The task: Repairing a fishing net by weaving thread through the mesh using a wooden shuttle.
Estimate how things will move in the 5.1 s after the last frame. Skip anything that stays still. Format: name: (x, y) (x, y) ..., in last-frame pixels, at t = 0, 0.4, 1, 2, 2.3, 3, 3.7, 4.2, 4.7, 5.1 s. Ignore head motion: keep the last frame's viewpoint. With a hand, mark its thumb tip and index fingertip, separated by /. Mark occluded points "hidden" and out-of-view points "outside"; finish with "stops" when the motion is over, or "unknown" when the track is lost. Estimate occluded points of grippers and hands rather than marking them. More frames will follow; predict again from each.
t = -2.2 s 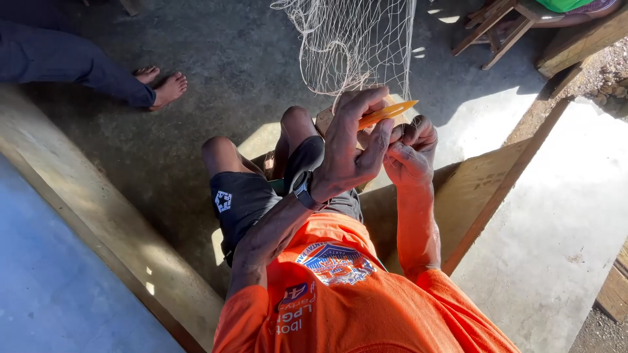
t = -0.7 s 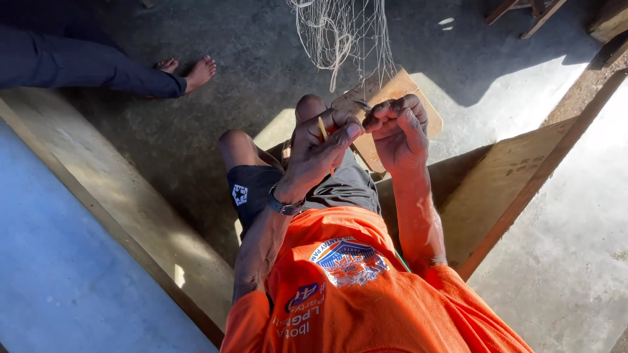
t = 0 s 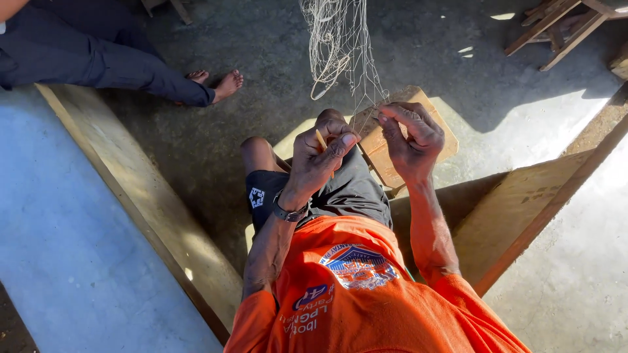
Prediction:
orange netting shuttle: (324, 147) (318, 147) (344, 146) (349, 198) (380, 197) (361, 170) (367, 192) (382, 171) (388, 130) (341, 146)
white fishing net: (341, 44) (340, 52) (345, 61) (377, 61) (384, 56) (403, 38) (379, 56) (382, 55) (385, 66) (371, 71)
left hand: (351, 132)/(357, 133) (343, 131)/(349, 137) (368, 143)/(376, 140) (378, 208)/(387, 180) (400, 213)/(414, 182) (383, 174)/(397, 161) (387, 205)/(402, 176) (408, 178)/(421, 158) (406, 140)/(400, 136) (355, 145)/(369, 141)
right hand: (379, 115)/(383, 105) (389, 119)/(378, 123) (381, 137)/(377, 136) (399, 137)/(408, 127) (414, 130)/(432, 120) (427, 117)/(449, 108) (423, 116)/(426, 116) (429, 123)/(428, 126) (442, 139)/(438, 141) (424, 143)/(420, 140)

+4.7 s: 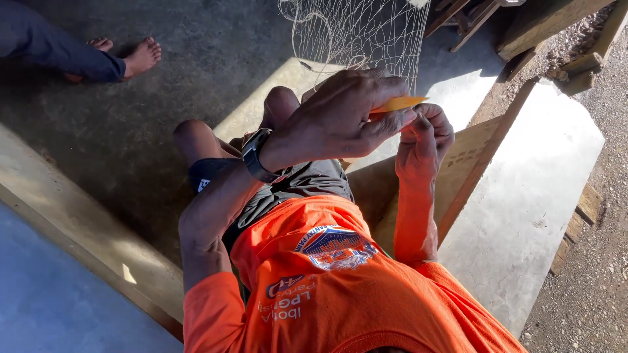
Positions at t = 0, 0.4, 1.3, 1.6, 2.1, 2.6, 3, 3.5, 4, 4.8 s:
orange netting shuttle: (388, 106) (327, 126) (360, 110) (345, 229) (345, 213) (360, 152) (369, 115) (327, 128) (333, 184) (332, 191)
white fishing net: (358, 39) (345, 45) (316, 41) (322, 43) (341, 56) (366, 41) (367, 41) (357, 37) (347, 45) (343, 43)
left hand: (410, 115)/(397, 113) (341, 124)/(358, 119) (384, 123)/(393, 111) (368, 254)/(365, 257) (359, 214)/(367, 213) (377, 144)/(384, 143) (391, 76)/(393, 82) (346, 96)/(351, 101) (356, 179)/(361, 170) (351, 182)/(359, 176)
right hand: (415, 115)/(413, 116) (400, 119)/(396, 117) (369, 119)/(374, 116) (367, 103)/(370, 105) (375, 105)/(377, 108) (402, 120)/(407, 116) (410, 115)/(410, 113) (392, 115)/(396, 111) (381, 125)/(377, 134) (384, 124)/(382, 118)

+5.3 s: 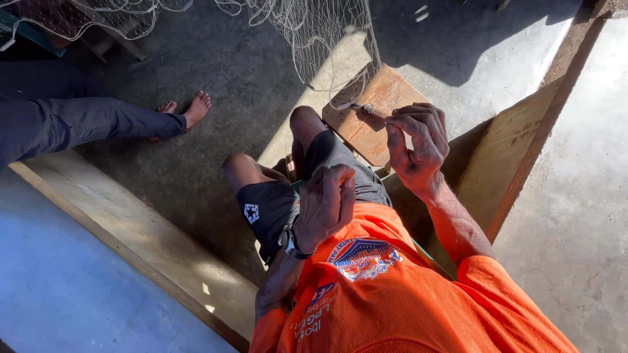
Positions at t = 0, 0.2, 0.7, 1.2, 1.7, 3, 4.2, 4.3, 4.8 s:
orange netting shuttle: (337, 191) (333, 128) (337, 120) (364, 128) hidden (332, 125) (340, 153) (349, 135) (356, 129)
white fishing net: (329, 44) (324, 38) (311, 44) (304, 57) (319, 59) (310, 53) (319, 58) (317, 58) (303, 62)
left hand: (352, 182)/(354, 166) (354, 122)/(358, 118) (368, 120)/(376, 114) (381, 130)/(382, 118) (358, 246)/(364, 240) (370, 125)/(371, 116) (363, 143)/(366, 132) (364, 128)/(370, 120) (374, 149)/(381, 141)
right hand: (391, 123)/(389, 120) (395, 121)/(392, 122) (388, 126)/(384, 132) (381, 125)/(376, 126) (385, 109)/(384, 114) (394, 128)/(387, 133) (389, 142)/(388, 135) (389, 140)/(388, 133) (384, 133)/(378, 128)

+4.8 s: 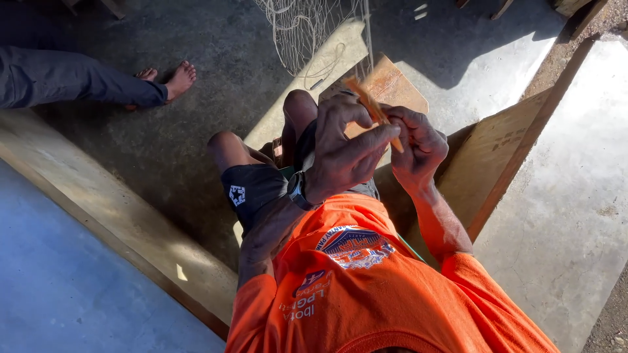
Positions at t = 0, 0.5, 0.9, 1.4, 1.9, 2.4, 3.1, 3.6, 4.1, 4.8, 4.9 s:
orange netting shuttle: (374, 112) (323, 244) (382, 203) (382, 102) (378, 81) (363, 95) (309, 135) (313, 129) (323, 127) (302, 129) (304, 127)
white fishing net: (319, 35) (356, 38) (368, 32) (358, 27) (359, 21) (361, 29) (330, 51) (339, 45) (349, 38) (316, 32) (315, 35)
left hand: (389, 135)/(398, 127) (320, 268)/(321, 265) (392, 190)/(400, 173) (395, 98)/(398, 84) (410, 75)/(401, 46) (416, 78)/(409, 66) (344, 115)/(353, 114) (352, 105)/(350, 105) (371, 110)/(364, 105) (344, 110)/(345, 106) (353, 115)/(347, 105)
right hand: (394, 121)/(388, 116) (422, 97)/(423, 99) (422, 108)/(423, 101) (417, 116)/(417, 108) (408, 123)/(407, 119) (409, 125)/(410, 123) (386, 115)/(383, 122) (387, 115)/(385, 119) (394, 106)/(390, 111) (367, 104)/(359, 108) (366, 105)/(358, 108)

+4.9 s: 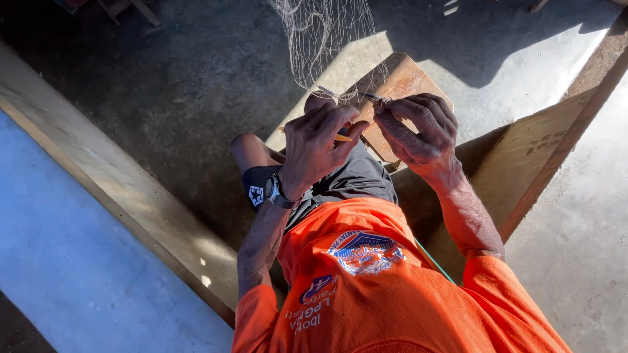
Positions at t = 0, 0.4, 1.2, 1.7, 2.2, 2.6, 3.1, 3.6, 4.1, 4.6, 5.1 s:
orange netting shuttle: (319, 134) (320, 137) (305, 140) (302, 141) (303, 143) (297, 155) (324, 140) (321, 141) (317, 140) (326, 130) (327, 114)
white fishing net: (331, 44) (334, 59) (315, 41) (311, 37) (314, 45) (313, 48) (353, 46) (356, 51) (358, 53) (362, 54) (358, 51)
left hand: (368, 122)/(362, 112) (367, 138)/(368, 121) (350, 130)/(357, 129) (348, 126)/(350, 129) (351, 132)/(352, 132) (343, 140)/(345, 138) (366, 129)/(372, 128) (368, 133)/(371, 133) (368, 123)/(366, 128) (375, 121)/(379, 108) (364, 112)/(371, 113)
right hand: (382, 112)/(373, 115) (376, 109)/(372, 109) (363, 77)/(362, 74) (378, 83)/(381, 77) (370, 98)/(355, 86) (386, 101)/(374, 96) (446, 111)/(429, 109) (444, 121)/(435, 112) (407, 128)/(425, 116) (407, 130)/(427, 119) (408, 131)/(428, 121)

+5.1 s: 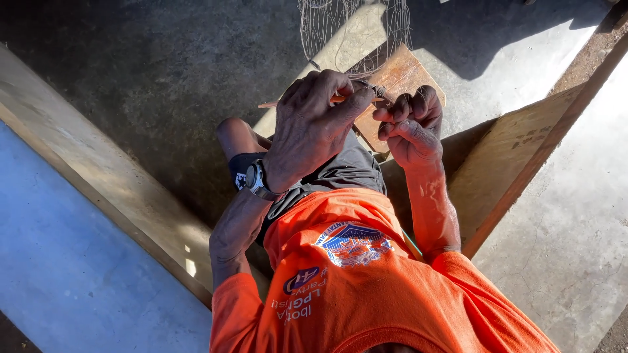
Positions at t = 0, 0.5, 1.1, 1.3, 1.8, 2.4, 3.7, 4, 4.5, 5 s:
orange netting shuttle: (319, 101) (356, 102) (374, 82) (354, 144) (406, 202) (381, 162) (313, 165) (345, 150) (394, 203) (387, 115)
white fishing net: (353, 34) (344, 35) (341, 27) (346, 35) (360, 45) (360, 45) (360, 41) (358, 39) (369, 13) (367, 17)
left hand: (358, 101)/(365, 101) (361, 103)/(375, 85) (403, 88)/(409, 76) (368, 145)/(370, 129) (423, 222)/(433, 210) (379, 170)/(392, 152) (319, 167)/(325, 149) (349, 160)/(360, 142) (384, 206)/(411, 204) (389, 118)/(392, 105)
right hand: (401, 122)/(421, 112) (394, 126)/(414, 114) (391, 114)/(411, 109) (394, 107)/(412, 103) (393, 118)/(419, 108) (425, 95)/(422, 92) (423, 101)/(423, 98) (435, 107)/(437, 100) (437, 88)/(438, 81) (431, 103)/(434, 95)

